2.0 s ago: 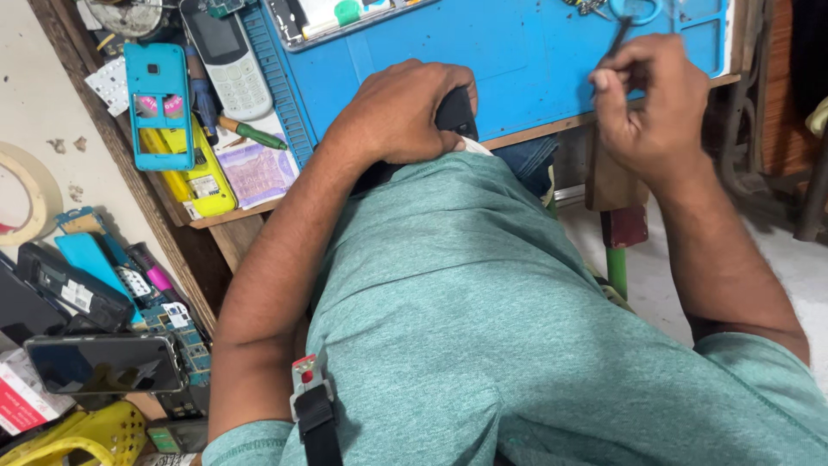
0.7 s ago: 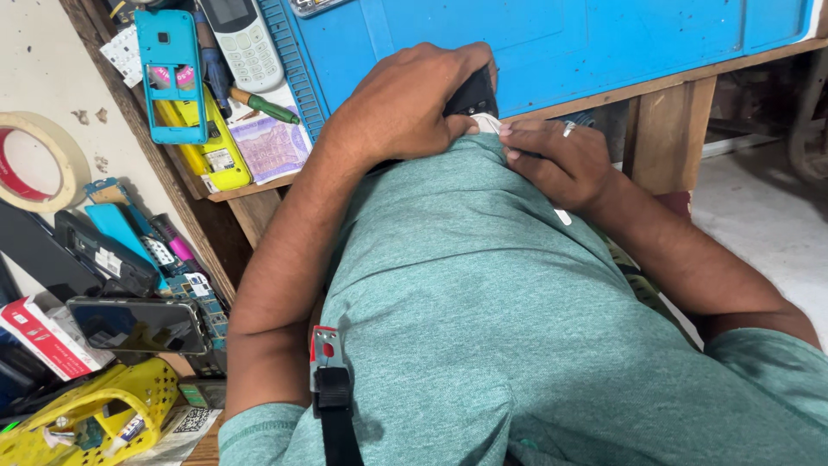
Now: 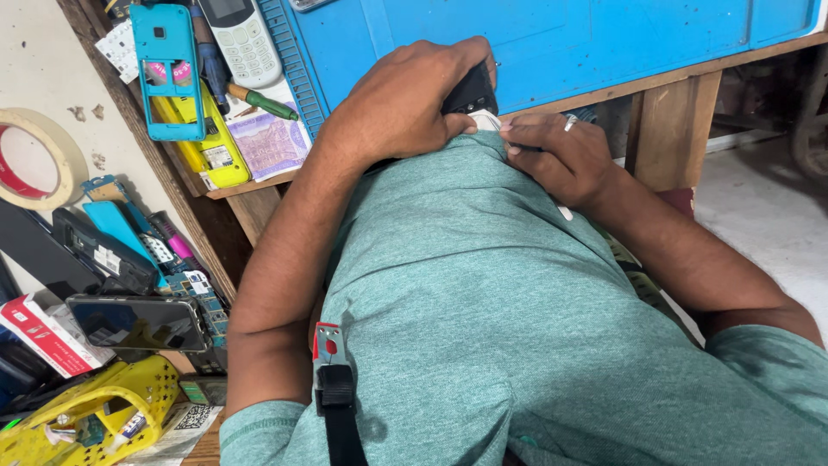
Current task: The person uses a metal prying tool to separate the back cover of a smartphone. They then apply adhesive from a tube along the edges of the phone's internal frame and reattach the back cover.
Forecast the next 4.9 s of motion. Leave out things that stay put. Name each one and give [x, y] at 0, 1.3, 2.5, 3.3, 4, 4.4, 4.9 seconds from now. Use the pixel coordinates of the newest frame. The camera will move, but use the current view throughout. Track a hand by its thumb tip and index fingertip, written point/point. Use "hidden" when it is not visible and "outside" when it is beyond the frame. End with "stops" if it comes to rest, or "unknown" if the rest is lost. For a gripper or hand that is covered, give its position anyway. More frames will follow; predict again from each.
left hand: [472, 129]/[478, 76] [471, 132]/[481, 77] [475, 133]/[482, 75] [460, 110]/[484, 52] [457, 123]/[489, 65] [460, 122]/[488, 75] [455, 118]/[487, 77]

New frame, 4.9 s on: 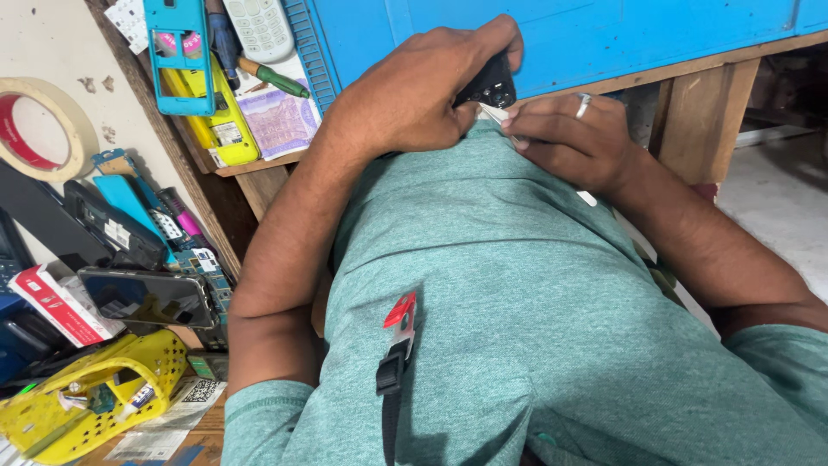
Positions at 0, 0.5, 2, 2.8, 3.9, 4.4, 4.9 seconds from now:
left hand: [472, 104]/[508, 60] [481, 109]/[509, 57] [486, 119]/[512, 53] [478, 123]/[509, 48] [479, 111]/[513, 69] stops

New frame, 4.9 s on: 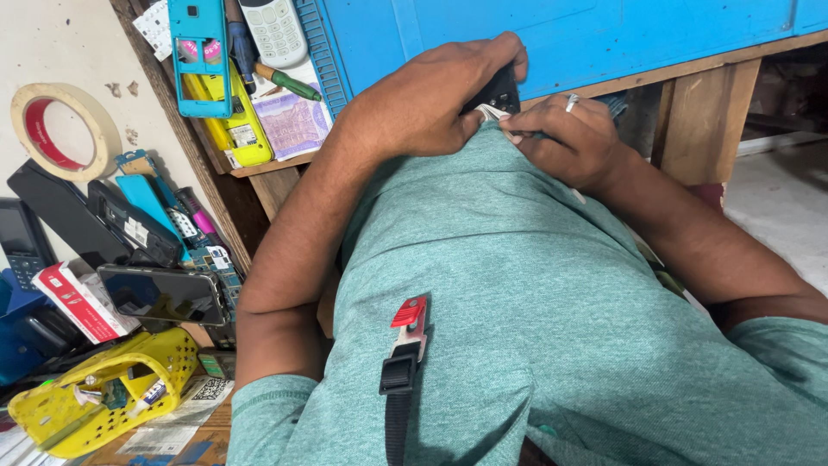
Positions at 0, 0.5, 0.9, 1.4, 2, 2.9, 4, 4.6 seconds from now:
black phone back cover with gold lettering: [495, 93] [496, 93] [493, 93] [494, 90] [490, 91] [487, 91] [486, 92] [442, 95]
thin metal prying tool: [576, 194] [578, 195] [588, 175] [583, 180] [579, 176] [583, 185] [583, 182] [596, 170]
left hand: [482, 114]/[516, 73] [487, 112]/[519, 73] [477, 115]/[515, 70] [497, 109]/[511, 68] [498, 108]/[509, 65] [494, 118]/[505, 64] [494, 120]/[505, 69] [473, 78]/[477, 18]
right hand: [510, 139]/[519, 136] [509, 143]/[519, 137] [527, 147]/[542, 143] [524, 153]/[534, 144] [519, 149]/[535, 140] [517, 145]/[535, 141] [515, 147]/[537, 143] [535, 140]/[556, 143]

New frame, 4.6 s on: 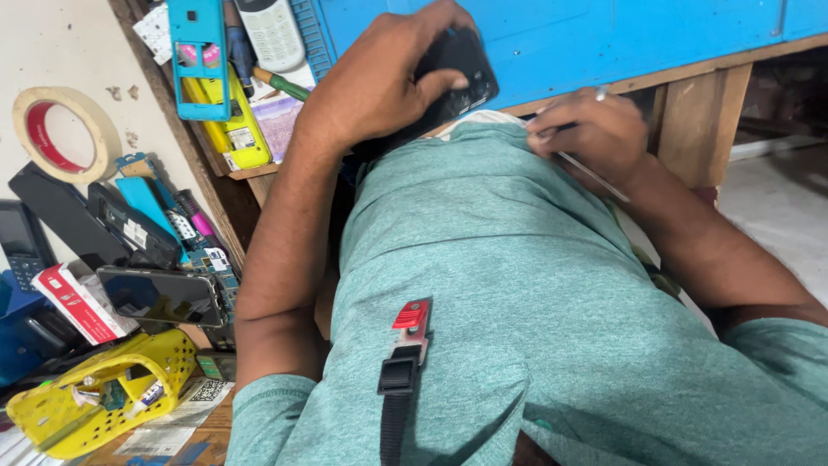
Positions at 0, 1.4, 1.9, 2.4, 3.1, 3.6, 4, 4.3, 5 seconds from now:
black phone back cover with gold lettering: [433, 97] [344, 117] [345, 126] [485, 36] [481, 52] [491, 48] [494, 49] [506, 63] [501, 59]
thin metal prying tool: [585, 170] [520, 46] stops
left hand: [464, 81]/[466, 23] outside outside outside outside outside [479, 8]/outside [507, 40]/[507, 18] [510, 30]/[512, 1]
right hand: [525, 140]/[545, 143] [483, 78]/[495, 68] [463, 171]/[458, 139] [547, 97]/[553, 96] [522, 87]/[538, 71] [528, 81]/[547, 65] [532, 84]/[548, 68] [568, 31]/outside outside

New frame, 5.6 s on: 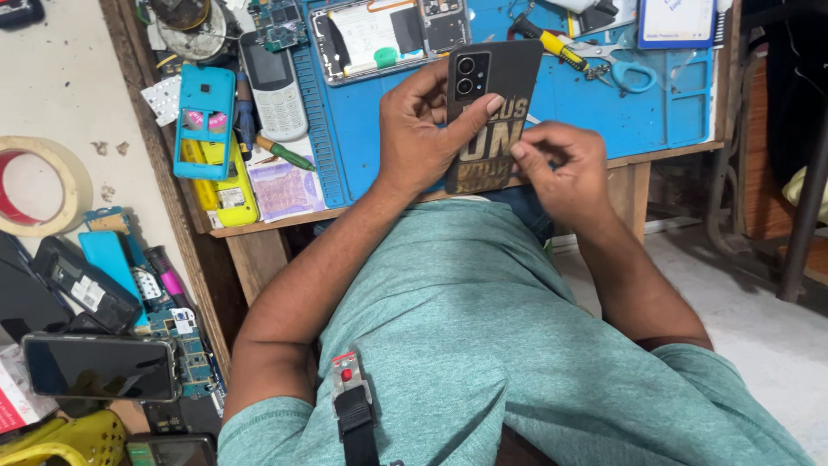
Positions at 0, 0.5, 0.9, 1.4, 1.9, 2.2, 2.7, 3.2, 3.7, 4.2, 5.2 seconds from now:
black phone back cover with gold lettering: [492, 118] [483, 113] [641, 101] [539, 130] [552, 134] stops
opened smartphone with exposed battery: [389, 36] [389, 36] [389, 36] [388, 39] [448, 32] [476, 64] [414, 89] [409, 88] [402, 85] [398, 89] [434, 80]
white and blue T-7000 adhesive tube: [572, 3] [572, 3] [572, 3] [572, 3] [572, 3] [572, 3] [572, 3] [572, 3] [572, 3] [572, 3] [518, 61]
black adhesive tube cap: [599, 14] [599, 14] [599, 14] [599, 14] [599, 14] [599, 14] [599, 14] [599, 14] [599, 14] [599, 14] [554, 104]
left hand: [489, 105]/[477, 69] [481, 91]/[443, 29] [427, 89]/outside [373, 96]/outside [442, 110]/[373, 23] [458, 161]/[417, 53] [336, 27]/[425, 10] [328, 44]/[439, 32] [319, 43]/[424, 27] [318, 46]/[425, 32] [356, 41]/outside
right hand: [515, 146]/[513, 146] [505, 148]/[514, 151] [648, 124]/[667, 124] [539, 172]/[559, 156] [476, 118]/[473, 80] [512, 86]/[498, 64] [459, 116]/[453, 77] [454, 132]/[454, 86] [470, 129]/[460, 100] [480, 130]/[455, 107] [520, 101]/[536, 59]

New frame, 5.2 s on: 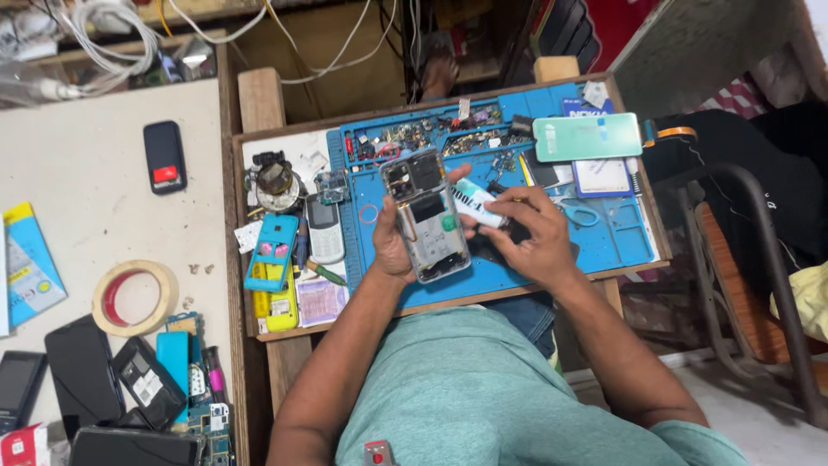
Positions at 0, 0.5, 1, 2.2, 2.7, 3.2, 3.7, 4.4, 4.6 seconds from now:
opened smartphone with exposed battery: [426, 216] [413, 219] [347, 216] [410, 220] [412, 222] [418, 229] [428, 235] [441, 238] [443, 241]
white and blue T-7000 adhesive tube: [476, 203] [468, 207] [400, 189] [530, 212] [529, 204] [542, 212] [517, 224] [434, 230] [430, 233]
black adhesive tube cap: [515, 230] [513, 225] [482, 193] hidden hidden hidden hidden hidden hidden
left hand: [378, 197]/[455, 172] [375, 203]/[439, 172] [288, 209]/[365, 167] [344, 193]/[426, 175] [349, 194]/[431, 178] [341, 206]/[440, 189] [353, 234]/[454, 199] [390, 213]/[448, 200] [397, 213]/[451, 206]
right hand: [489, 229]/[493, 203] [498, 218]/[498, 220] [479, 216]/[482, 198] [560, 213]/[507, 182] [569, 197]/[521, 189] [575, 201]/[532, 203] [542, 228]/[504, 195] [439, 233]/[432, 199] [435, 237]/[430, 203]

